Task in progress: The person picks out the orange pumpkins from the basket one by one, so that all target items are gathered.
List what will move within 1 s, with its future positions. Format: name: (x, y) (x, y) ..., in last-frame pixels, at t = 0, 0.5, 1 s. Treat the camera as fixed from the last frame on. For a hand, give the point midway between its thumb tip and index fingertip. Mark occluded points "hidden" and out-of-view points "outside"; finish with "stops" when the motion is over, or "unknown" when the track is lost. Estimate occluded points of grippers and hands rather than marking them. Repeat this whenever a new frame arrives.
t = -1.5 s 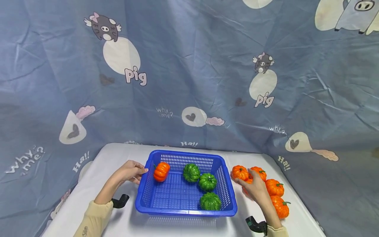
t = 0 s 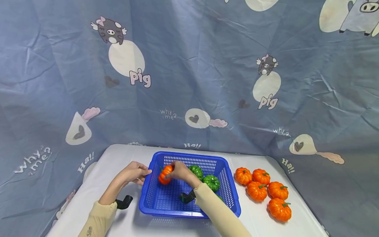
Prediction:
orange toy pumpkin: (166, 174) (168, 180) (170, 181)
right hand: (164, 174) (167, 182) (170, 180)

